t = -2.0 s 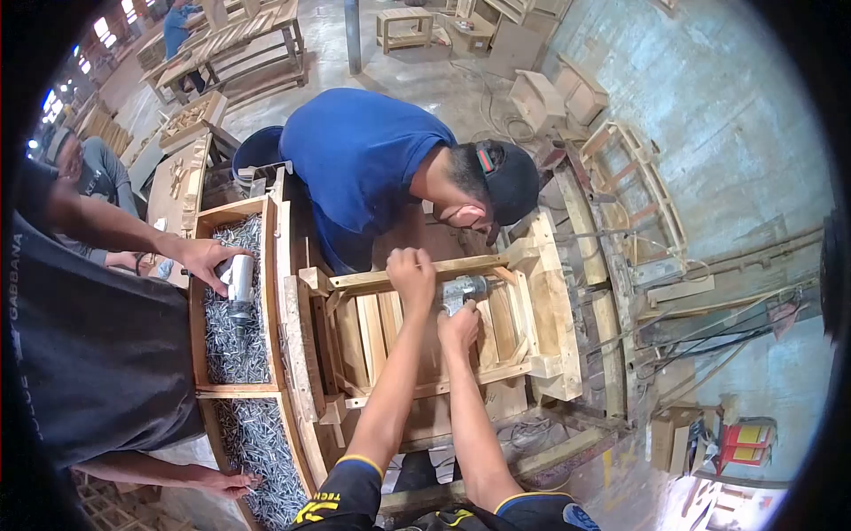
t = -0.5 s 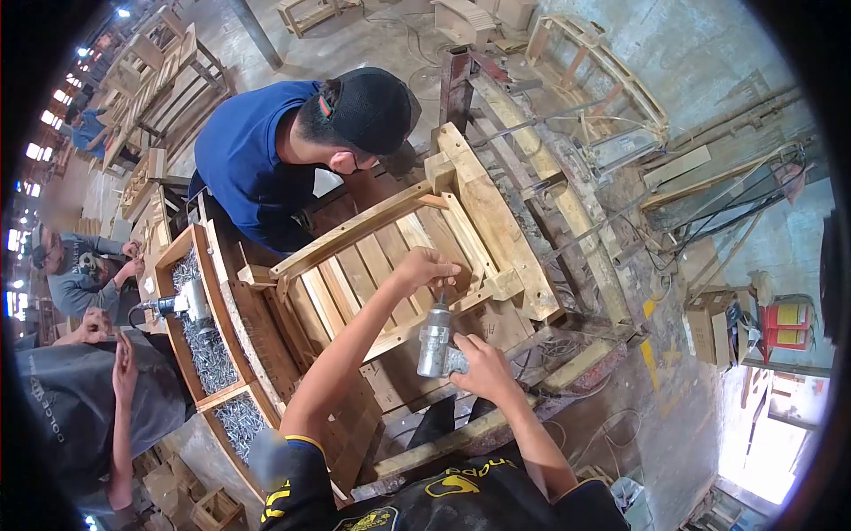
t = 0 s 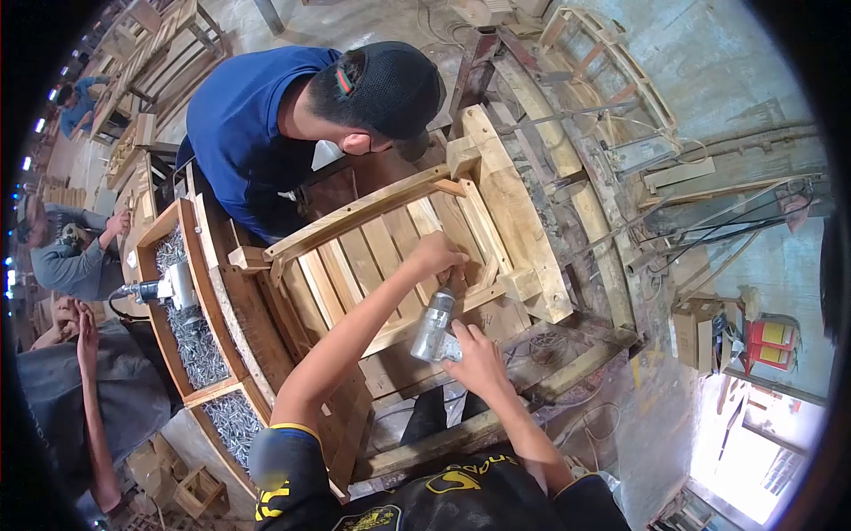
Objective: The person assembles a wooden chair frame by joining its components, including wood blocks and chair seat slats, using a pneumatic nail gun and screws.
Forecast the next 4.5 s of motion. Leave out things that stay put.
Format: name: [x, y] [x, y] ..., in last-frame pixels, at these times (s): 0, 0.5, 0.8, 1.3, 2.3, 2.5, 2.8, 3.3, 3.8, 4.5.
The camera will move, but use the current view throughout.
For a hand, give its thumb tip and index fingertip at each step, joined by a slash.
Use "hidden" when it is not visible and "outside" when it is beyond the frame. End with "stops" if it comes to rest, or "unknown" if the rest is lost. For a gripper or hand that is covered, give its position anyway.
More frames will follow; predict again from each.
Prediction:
silver pneumatic screw gun: [433, 329] [425, 323] [422, 323] [430, 296] [416, 308] [419, 326] [437, 373] [461, 382] [470, 370] [469, 376]
small wooden corner block: [489, 275] [489, 275] [489, 275] [489, 275] [489, 275] [489, 275] [469, 264] [440, 270] [487, 273] [491, 271]
left hand: [464, 259]/[458, 269] [479, 273]/[475, 275] [480, 272]/[477, 274] [433, 275]/[431, 271] [408, 274]/[412, 276] [439, 264]/[432, 261] [463, 273]/[453, 263] [434, 270]/[436, 283] [486, 274]/[476, 278] [489, 280]/[482, 281]
right hand: [447, 361]/[458, 323] [415, 334]/[440, 313] [412, 333]/[439, 310] [412, 320]/[436, 309] [407, 338]/[432, 316] [416, 360]/[444, 328] [437, 405]/[460, 374] [465, 415]/[485, 378] [478, 405]/[494, 369] [476, 410]/[491, 373]

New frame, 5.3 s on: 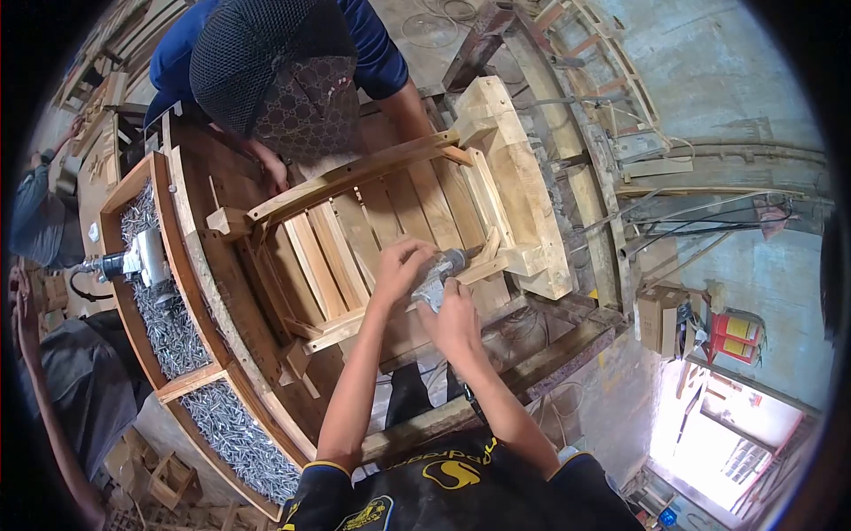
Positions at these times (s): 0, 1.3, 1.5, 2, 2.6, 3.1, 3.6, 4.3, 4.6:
silver pneumatic screw gun: [437, 275] [436, 268] [435, 267] [434, 268] [540, 331] [556, 246] [527, 217] [437, 208] [442, 200]
left hand: [428, 253]/[432, 252] [414, 244]/[420, 248] [413, 236]/[420, 248] [403, 234]/[413, 239] [453, 307]/[464, 301] [480, 243]/[501, 256] [480, 238]/[499, 235] [485, 236]/[493, 230] [384, 273]/[380, 268]
right hand: [424, 305]/[451, 281] [421, 297]/[449, 281] [419, 293]/[445, 280] [419, 294]/[448, 278] [526, 370]/[535, 336] [579, 273]/[570, 254] [552, 232]/[549, 219] [469, 204]/[467, 162] [469, 190]/[440, 152]

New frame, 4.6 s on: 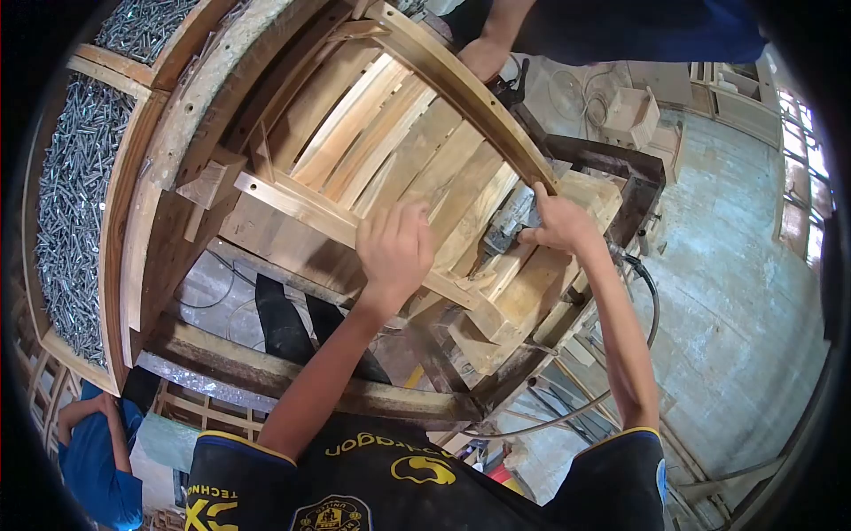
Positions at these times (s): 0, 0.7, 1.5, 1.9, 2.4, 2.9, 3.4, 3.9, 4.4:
silver pneumatic screw gun: [513, 219] [615, 301] [531, 412] [555, 434] [555, 434] hidden hidden hidden hidden
left hand: [417, 212]/[417, 202] [417, 221]/[418, 212] [302, 212]/[275, 208] [308, 190]/[296, 178] [310, 188]/[302, 194] [309, 186]/[278, 202] [308, 185]/[296, 179] [285, 170]/[319, 157] [276, 203]/[312, 168]
right hand: [528, 235]/[542, 186] [596, 317]/[645, 273] [506, 421]/[549, 406] [631, 266]/[657, 249] [533, 142]/[551, 126] [503, 97]/[510, 112] [503, 89]/[507, 119] [516, 102]/[509, 121] [508, 102]/[507, 119]

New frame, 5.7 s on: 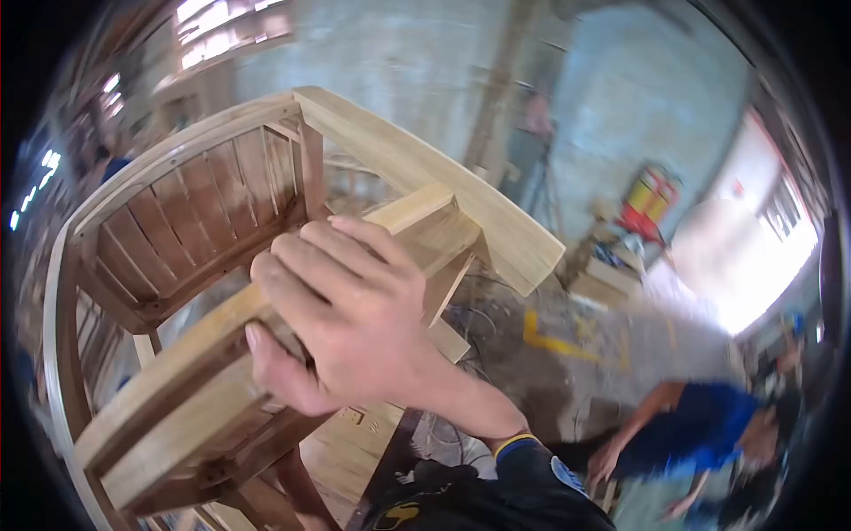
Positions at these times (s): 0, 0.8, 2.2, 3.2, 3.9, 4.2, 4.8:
wooden slatted chair frame: [246, 292] [529, 339] [634, 502] hidden hidden hidden hidden
left hand: [245, 438]/[258, 417] [395, 373]/[416, 371] outside [352, 461]/[349, 457] outside outside outside
right hand: [268, 321]/[273, 269] [648, 426]/[664, 411] [674, 479]/[676, 478] [406, 349]/[402, 333] [394, 319]/[391, 303] [393, 321]/[394, 310] [394, 321]/[395, 313]

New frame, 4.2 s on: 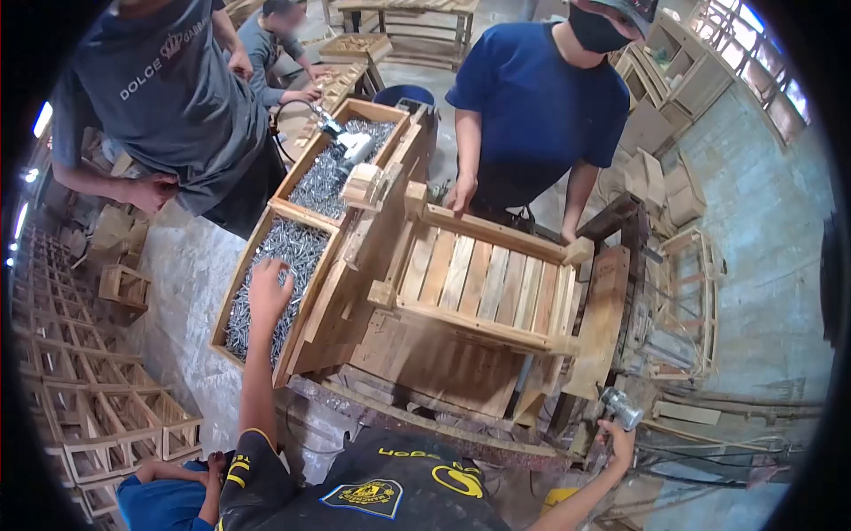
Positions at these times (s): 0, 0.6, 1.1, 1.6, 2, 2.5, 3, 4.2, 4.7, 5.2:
silver pneumatic screw gun: [621, 408] [621, 408] [620, 408] [619, 410] [614, 407] [603, 404] [583, 400] stops
left hand: [293, 278]/[284, 268] [294, 287]/[289, 284] [265, 284]/[270, 287] [248, 283]/[250, 293] [281, 304]/[269, 301] [271, 315]/[263, 313] [246, 315]/[248, 307] [553, 245]/[547, 244] [553, 225]/[549, 221] [519, 356]/[521, 367]
right hand: [607, 422]/[614, 417] [606, 422]/[610, 417] [607, 421]/[608, 418] [605, 419]/[611, 417] [603, 417]/[605, 417] [587, 418]/[595, 414] [567, 415]/[573, 410] [518, 352]/[521, 353] [529, 387]/[535, 364] [565, 423]/[570, 414]

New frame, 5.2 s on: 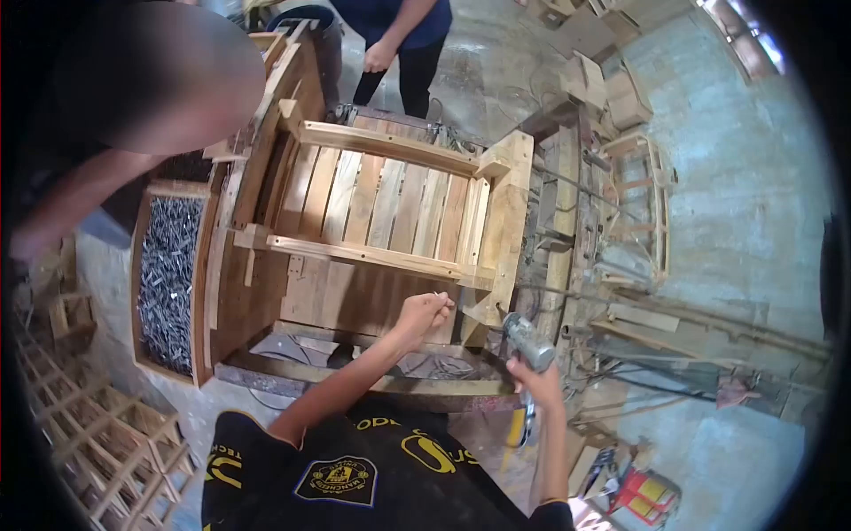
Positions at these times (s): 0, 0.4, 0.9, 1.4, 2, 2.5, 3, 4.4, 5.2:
silver pneumatic screw gun: [528, 341] [496, 325] [489, 287] [480, 279] [471, 287] [418, 307] [391, 278] [304, 253] [275, 232]
left hand: [445, 294]/[449, 306] [459, 278]/[462, 288] [454, 273]/[464, 273] [401, 305]/[410, 312] [390, 295]/[395, 313] [381, 265]/[391, 280] [366, 251]/[372, 259] [270, 253]/[279, 261] [276, 239]/[286, 239]
right hand: [509, 370]/[515, 357] [490, 355]/[494, 340] [492, 314]/[493, 301] [483, 306]/[481, 292] [472, 315]/[471, 302] [422, 342]/[420, 309] [401, 303]/[396, 285] [310, 288]/[299, 261] [282, 251]/[282, 246]

